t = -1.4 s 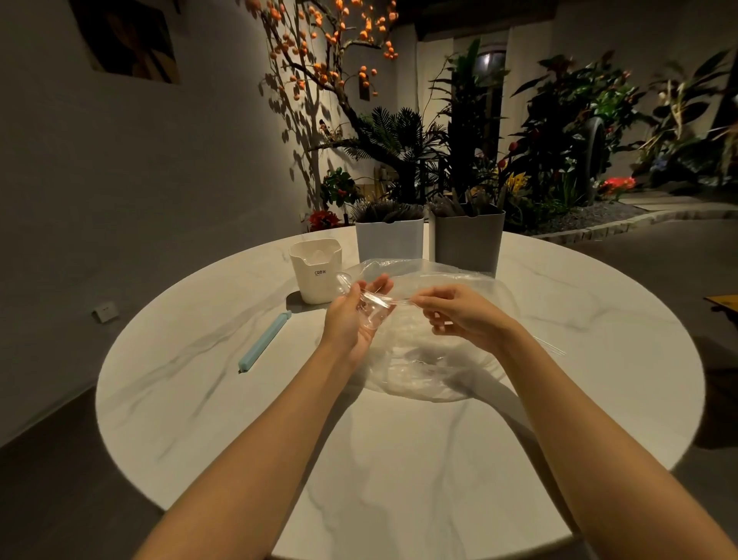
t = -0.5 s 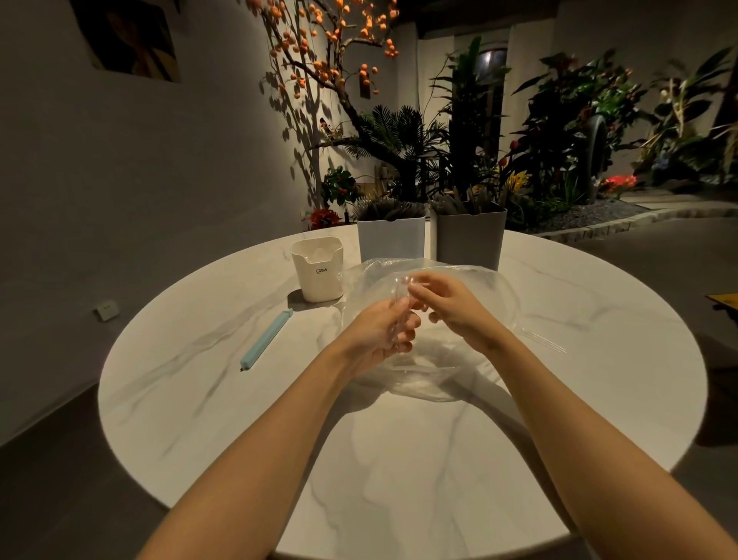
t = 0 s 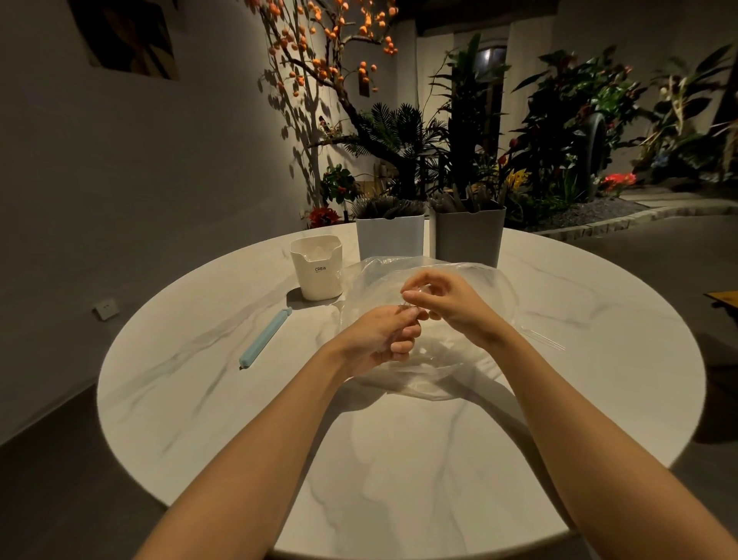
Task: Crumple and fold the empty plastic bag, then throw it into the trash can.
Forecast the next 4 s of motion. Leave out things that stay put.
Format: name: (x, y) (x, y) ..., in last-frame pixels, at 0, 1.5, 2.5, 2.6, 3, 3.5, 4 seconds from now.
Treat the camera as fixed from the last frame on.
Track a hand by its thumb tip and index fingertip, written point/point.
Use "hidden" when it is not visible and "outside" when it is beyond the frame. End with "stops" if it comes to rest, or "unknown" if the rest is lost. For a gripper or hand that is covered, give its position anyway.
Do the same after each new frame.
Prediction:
bunch of clear plastic spoons: (404, 312) (370, 297) (362, 303) (373, 316) (406, 314) (432, 295) (478, 288)
left hand: (417, 306)/(430, 320) (373, 285)/(394, 288) (364, 290)/(376, 294) (376, 297)/(389, 306) (410, 300)/(424, 312) (453, 305)/(446, 322) (499, 295)/(494, 286)
right hand: (401, 292)/(400, 291) (387, 313)/(391, 312) (427, 273)/(422, 271) (431, 275)/(421, 273) (414, 285)/(418, 280) (452, 266)/(451, 270) (532, 297)/(530, 290)

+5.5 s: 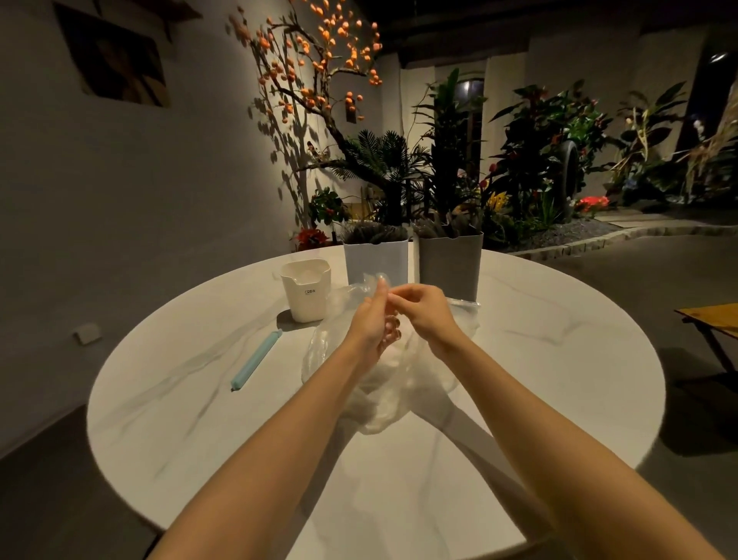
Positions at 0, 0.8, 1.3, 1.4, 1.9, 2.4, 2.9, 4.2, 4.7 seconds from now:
clear plastic bag: (386, 364) (377, 372) (359, 386) stops
bunch of clear plastic spoons: (378, 296) (341, 266) (332, 257) (332, 255) (318, 256) (307, 269) (303, 274) stops
left hand: (383, 277)/(410, 297) (346, 277)/(357, 269) (338, 266)/(349, 266) (336, 266)/(346, 268) (328, 257)/(327, 252) (287, 255)/(301, 255) (278, 258)/(288, 252) (282, 259)/(293, 253) (289, 260)/(299, 254)
right hand: (386, 294)/(380, 294) (328, 258)/(339, 251) (321, 246)/(330, 248) (317, 246)/(324, 244) (312, 234)/(316, 242) (303, 243)/(313, 248) (296, 261)/(302, 270) (306, 263)/(309, 267) (310, 260)/(311, 259)

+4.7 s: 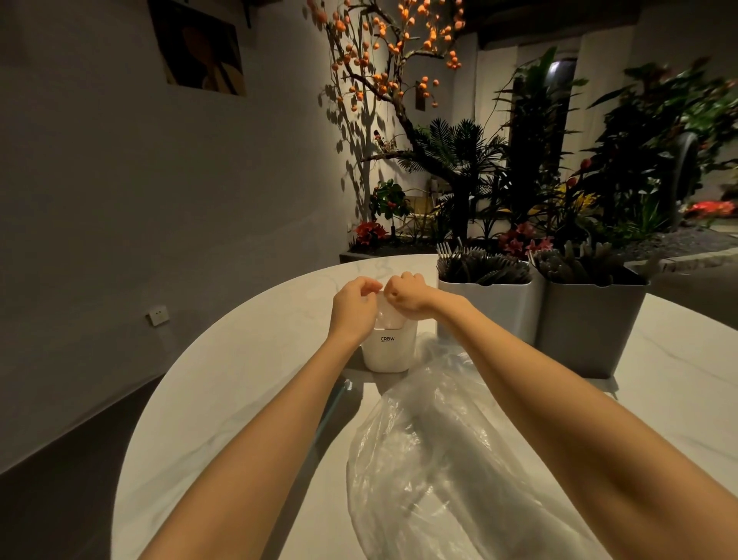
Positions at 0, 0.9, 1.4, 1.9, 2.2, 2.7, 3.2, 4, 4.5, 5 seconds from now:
clear plastic bag: (452, 471) (452, 471) (452, 471) (452, 471) (462, 483) (462, 478) (480, 475) (445, 492) (419, 436) (405, 391)
left hand: (367, 292)/(378, 284) (364, 295)/(379, 293) (370, 291)/(381, 290) (380, 290)/(384, 295) (384, 293)/(392, 300) (425, 333)/(438, 347) (445, 420)/(448, 422) (381, 423)/(405, 435) (397, 424)/(390, 401) (404, 413)/(387, 380)
right hand: (392, 291)/(390, 287) (407, 291)/(396, 284) (406, 293)/(393, 277) (411, 297)/(393, 280) (407, 291)/(395, 281) (437, 329)/(427, 324) (454, 470)/(446, 402) (434, 559)/(432, 401) (442, 412)/(431, 383) (423, 369)/(401, 359)

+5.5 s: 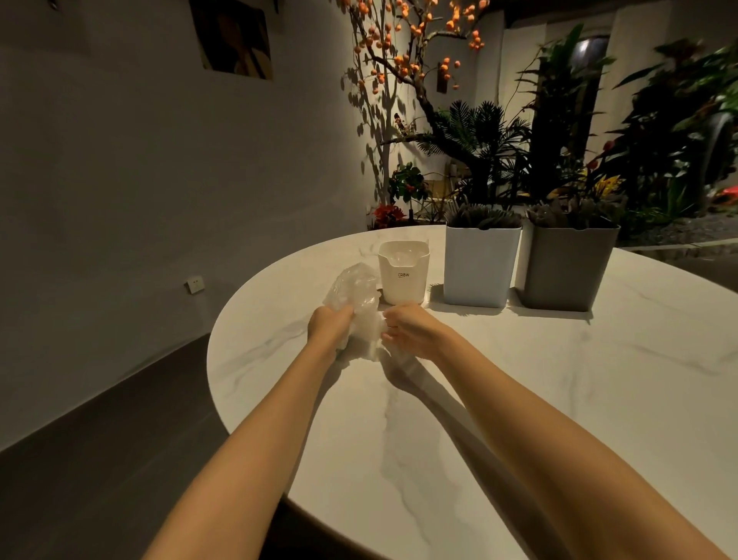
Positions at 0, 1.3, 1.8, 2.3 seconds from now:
clear plastic bag: (355, 307) outside outside outside
left hand: (352, 307)/(343, 318) outside outside outside
right hand: (388, 325)/(384, 321) outside outside outside

